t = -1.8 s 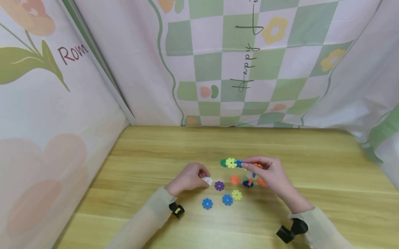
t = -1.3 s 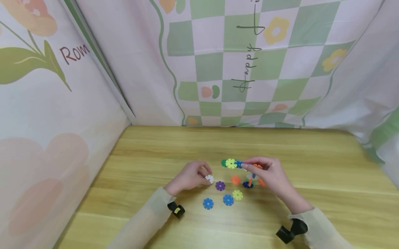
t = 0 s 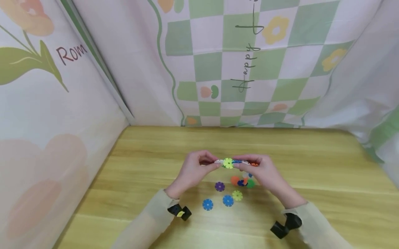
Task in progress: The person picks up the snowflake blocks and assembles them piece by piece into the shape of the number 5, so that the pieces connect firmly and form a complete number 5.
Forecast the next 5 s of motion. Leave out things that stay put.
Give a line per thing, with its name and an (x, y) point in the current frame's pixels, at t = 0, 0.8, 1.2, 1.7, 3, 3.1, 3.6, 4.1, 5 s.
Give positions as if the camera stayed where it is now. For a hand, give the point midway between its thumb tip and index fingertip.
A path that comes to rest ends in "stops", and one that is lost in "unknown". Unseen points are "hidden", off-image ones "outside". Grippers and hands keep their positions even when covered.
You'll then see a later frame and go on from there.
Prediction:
multicolored snowflake block assembly: (252, 164) (255, 159) (256, 153) (241, 143) (215, 131) stops
orange snowflake block: (235, 181) (235, 181) (235, 181) (235, 181) (236, 181) (235, 179) (228, 162) stops
left hand: (228, 163) (232, 160) (230, 159) (229, 162) (220, 158) (221, 159) (223, 162) stops
right hand: (241, 161) (243, 160) (250, 153) (255, 152) (244, 181) (243, 178) (238, 163) (238, 165) (240, 162)

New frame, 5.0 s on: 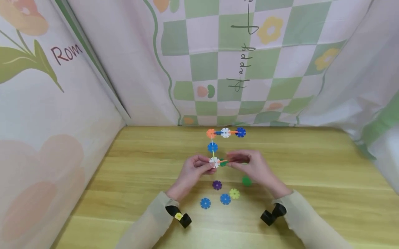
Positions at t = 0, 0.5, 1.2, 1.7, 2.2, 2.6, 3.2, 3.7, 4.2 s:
multicolored snowflake block assembly: (211, 133) (208, 134) (208, 133) (208, 134) (209, 132) (201, 138) (211, 170) (187, 161) (178, 165)
white snowflake block: (214, 163) (212, 162) (212, 162) (212, 163) (213, 162) (216, 162) (228, 170) (221, 173) (211, 171)
orange snowflake block: (223, 162) (220, 161) (220, 160) (220, 161) (221, 160) (223, 158) (227, 164) (220, 166) (210, 163)
dark green snowflake block: hidden (231, 162) (231, 157) (228, 158) (228, 157) (229, 153) (226, 155) (219, 157) (210, 155)
left hand: (221, 163) (218, 163) (217, 162) (218, 163) (220, 162) (222, 164) (225, 155) (226, 158) (217, 156)

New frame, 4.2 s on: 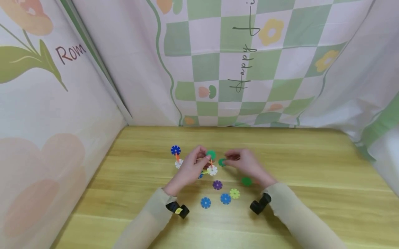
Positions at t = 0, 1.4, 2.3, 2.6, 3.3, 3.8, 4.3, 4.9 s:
multicolored snowflake block assembly: (180, 165) (181, 164) (198, 183) (199, 181) (200, 183) stops
white snowflake block: (212, 170) (212, 177) (213, 183) (214, 181) stops
orange snowflake block: (211, 163) (212, 170) (214, 176) (214, 173) (215, 174) stops
dark green snowflake block: (211, 155) (214, 161) (217, 168) (217, 165) (218, 166) stops
light green snowflake block: hidden hidden hidden (247, 164) (246, 162) (245, 162) (238, 158) (231, 159)
left hand: (218, 156) (222, 163) (224, 169) stops
right hand: (232, 158) (232, 157) (231, 165) (246, 156) (255, 163) (254, 160) (247, 157) (240, 157)

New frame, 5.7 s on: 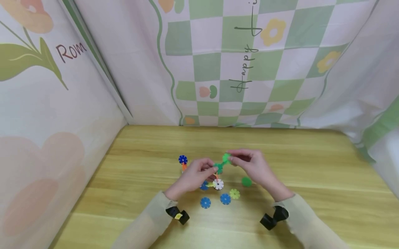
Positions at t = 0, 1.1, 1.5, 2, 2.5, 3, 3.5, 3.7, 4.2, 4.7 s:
multicolored snowflake block assembly: (203, 186) (199, 199) (196, 197) (193, 193) (194, 195) (197, 208) (198, 211) (198, 210) (198, 211) (197, 214)
white snowflake block: (218, 184) (222, 183) (221, 183) (219, 182) (217, 182) (218, 187) (216, 187) (216, 187) (217, 189) (216, 192)
orange snowflake block: (217, 176) (219, 177) (218, 176) (216, 175) (214, 176) (213, 183) (210, 181) (211, 181) (211, 182) (211, 186)
dark green snowflake block: (218, 168) (217, 169) (217, 167) (215, 166) (211, 167) (208, 176) (204, 175) (205, 175) (205, 176) (206, 179)
dark green snowflake block: (223, 163) (220, 161) (220, 160) (219, 160) (214, 161) (210, 169) (206, 168) (206, 167) (207, 168) (208, 171)
light green snowflake block: (226, 158) (222, 154) (223, 154) (221, 154) (217, 156) (211, 162) (207, 161) (207, 160) (208, 161) (210, 164)
purple snowflake block: (219, 186) (219, 186) (219, 186) (219, 186) (219, 186) (219, 186) (220, 184) (221, 184) (222, 157) (218, 160)
left hand: (226, 170) (224, 170) (224, 168) (222, 167) (216, 161) (219, 160) (214, 160) (214, 159) (216, 161) (218, 164)
right hand: (236, 155) (233, 153) (234, 152) (232, 153) (228, 155) (223, 158) (226, 185) (226, 186) (231, 158) (229, 160)

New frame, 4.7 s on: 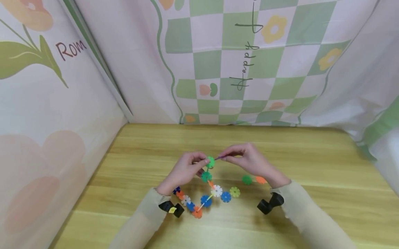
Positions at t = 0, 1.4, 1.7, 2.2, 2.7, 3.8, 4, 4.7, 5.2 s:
multicolored snowflake block assembly: (198, 212) (198, 209) (193, 204) (192, 204) (193, 205) (197, 209) (197, 211) (200, 217) (202, 218)
white snowflake block: (216, 190) (215, 190) (209, 185) (208, 185) (213, 188) (217, 190) (216, 191) (221, 194) (217, 191)
orange snowflake block: (211, 184) (210, 184) (203, 179) (203, 179) (208, 182) (211, 184) (211, 185) (215, 188) (210, 186)
dark green snowflake block: (206, 177) (205, 176) (198, 172) (197, 171) (203, 174) (206, 176) (206, 177) (210, 182) (204, 180)
dark green snowflake block: (208, 169) (207, 169) (199, 164) (198, 164) (204, 166) (208, 169) (208, 169) (209, 175) (202, 172)
light green snowflake block: (210, 162) (209, 161) (201, 157) (200, 157) (206, 160) (210, 162) (210, 162) (208, 167) (201, 165)
purple snowflake block: (218, 158) (216, 157) (207, 153) (207, 153) (213, 156) (217, 158) (216, 159) (213, 162) (205, 159)
blue snowflake block: (206, 201) (206, 201) (206, 201) (211, 197) (229, 148) (225, 155) (224, 156) (217, 156) (210, 153)
left hand: (218, 162) (216, 161) (209, 157) (208, 157) (215, 159) (220, 161) (220, 161) (220, 155) (216, 152)
right hand: (230, 158) (228, 159) (219, 189) (218, 196) (238, 147) (234, 154) (233, 155) (229, 152) (234, 168)

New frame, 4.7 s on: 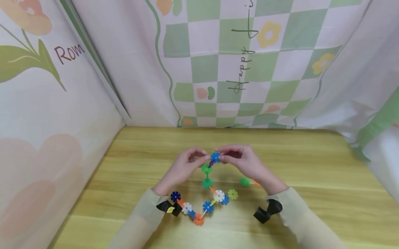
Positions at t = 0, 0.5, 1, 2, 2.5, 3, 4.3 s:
multicolored snowflake block assembly: (198, 219) (200, 220) (201, 220) (202, 222) (203, 223) (204, 225) (215, 219)
white snowflake block: (219, 196) (215, 193) (215, 193) (217, 195) (218, 196) (218, 196) (225, 189)
purple snowflake block: (211, 163) (203, 161) (203, 160) (205, 162) (206, 163) (207, 165) (207, 160)
blue snowflake block: (215, 158) (208, 155) (207, 154) (209, 155) (210, 156) (211, 157) (210, 153)
blue snowflake block: (224, 200) (224, 200) (224, 198) (220, 153) (219, 155) (218, 156) (218, 150)
right hand: (226, 154) (232, 170) (231, 198) (230, 154) (228, 156) (228, 157) (241, 197)

